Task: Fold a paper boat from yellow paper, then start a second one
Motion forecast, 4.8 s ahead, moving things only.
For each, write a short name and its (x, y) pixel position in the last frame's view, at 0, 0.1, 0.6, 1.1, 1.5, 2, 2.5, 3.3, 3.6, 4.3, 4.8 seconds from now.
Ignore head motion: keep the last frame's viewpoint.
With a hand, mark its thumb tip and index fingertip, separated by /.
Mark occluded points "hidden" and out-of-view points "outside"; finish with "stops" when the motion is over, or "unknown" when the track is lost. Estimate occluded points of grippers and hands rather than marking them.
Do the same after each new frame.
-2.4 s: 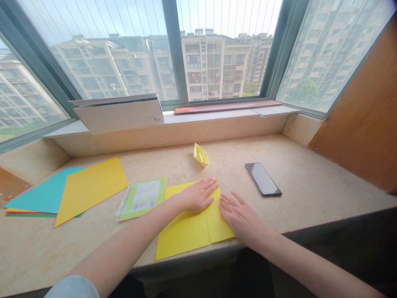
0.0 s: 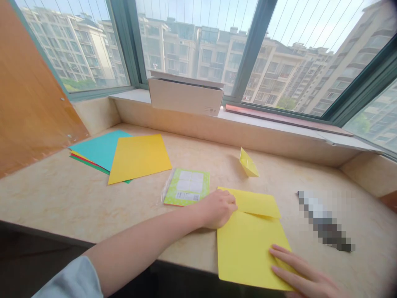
yellow paper sheet with creases: (251, 234) (253, 228) (250, 214) (246, 213) (245, 212) (245, 212) (245, 211) (245, 210) (246, 212) (247, 214) (248, 215)
left hand: (232, 213)/(235, 213) (232, 211)/(236, 214) (236, 199)/(239, 197) (231, 220)/(236, 210) (236, 228)/(242, 218) (237, 228)/(246, 214) (238, 230)/(245, 214) (257, 224)/(254, 205) (246, 227)/(243, 203) (250, 230)/(248, 205) (250, 235)/(251, 214)
right hand: (289, 287)/(270, 269) (294, 276)/(278, 262) (266, 215)/(261, 213) (265, 217)/(259, 214) (265, 218)/(258, 211) (267, 217)/(258, 201) (263, 227)/(254, 207) (262, 225)/(253, 205) (262, 227)/(253, 208) (249, 203)/(245, 187) (253, 216)/(248, 197)

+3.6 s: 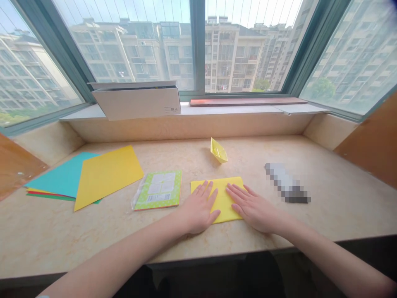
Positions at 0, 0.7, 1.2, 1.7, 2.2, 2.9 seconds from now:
left hand: (219, 213)/(217, 192) (221, 215)/(219, 193) (221, 219)/(223, 200) (214, 222)/(220, 203) (214, 224)/(225, 209) (212, 247)/(227, 218)
right hand: (234, 209)/(226, 194) (222, 191)/(218, 177) (226, 202)/(221, 185) (226, 206)/(222, 188) (229, 212)/(221, 191) (241, 222)/(229, 200)

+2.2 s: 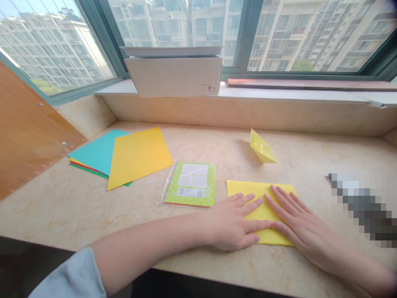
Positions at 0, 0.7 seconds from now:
left hand: (263, 242)/(276, 225) (263, 275)/(283, 240)
right hand: (273, 224)/(265, 197) (288, 240)/(275, 210)

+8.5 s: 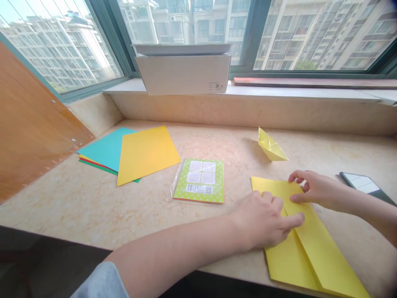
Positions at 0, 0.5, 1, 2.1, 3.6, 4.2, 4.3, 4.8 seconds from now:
yellow paper sheet with creases: (298, 232) (295, 228) (296, 234) (296, 238) (297, 239) stops
left hand: (288, 226)/(295, 219) (298, 235)/(310, 226) (296, 232)/(299, 225) (284, 230)/(271, 196) (254, 192)/(261, 194) (285, 241)/(282, 198) (286, 241)/(281, 200) (283, 238)/(278, 208)
right hand: (291, 195)/(290, 184) (279, 183)/(288, 189) (270, 186)/(280, 185) (284, 201)/(283, 209) (287, 209)/(276, 208) (300, 212)/(289, 196) (302, 213)/(290, 201) (304, 224)/(288, 215)

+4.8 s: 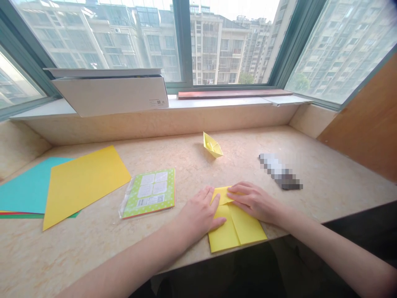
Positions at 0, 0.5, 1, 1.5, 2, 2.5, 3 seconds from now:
yellow paper sheet with creases: (233, 219) (233, 217) (234, 225) (229, 212) (229, 209) (229, 207) (231, 213)
left hand: (225, 220)/(221, 197) (222, 222)/(222, 202) (225, 288)/(225, 240) (217, 222)/(214, 223) (220, 225)/(233, 216) (230, 219)/(234, 203) (239, 219)/(229, 197)
right hand: (234, 203)/(225, 201) (243, 213)/(231, 207) (259, 245)/(242, 231) (249, 216)/(243, 213) (244, 211)/(238, 213) (242, 216)/(235, 207) (241, 214)/(235, 198)

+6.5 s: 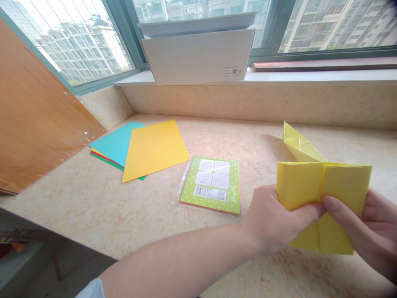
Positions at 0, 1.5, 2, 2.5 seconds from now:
yellow paper sheet with creases: (323, 207) (335, 225) (330, 210) (334, 217)
left hand: (340, 209)/(323, 193) (358, 235)/(325, 191) (351, 243)/(324, 192) (337, 238)/(320, 199)

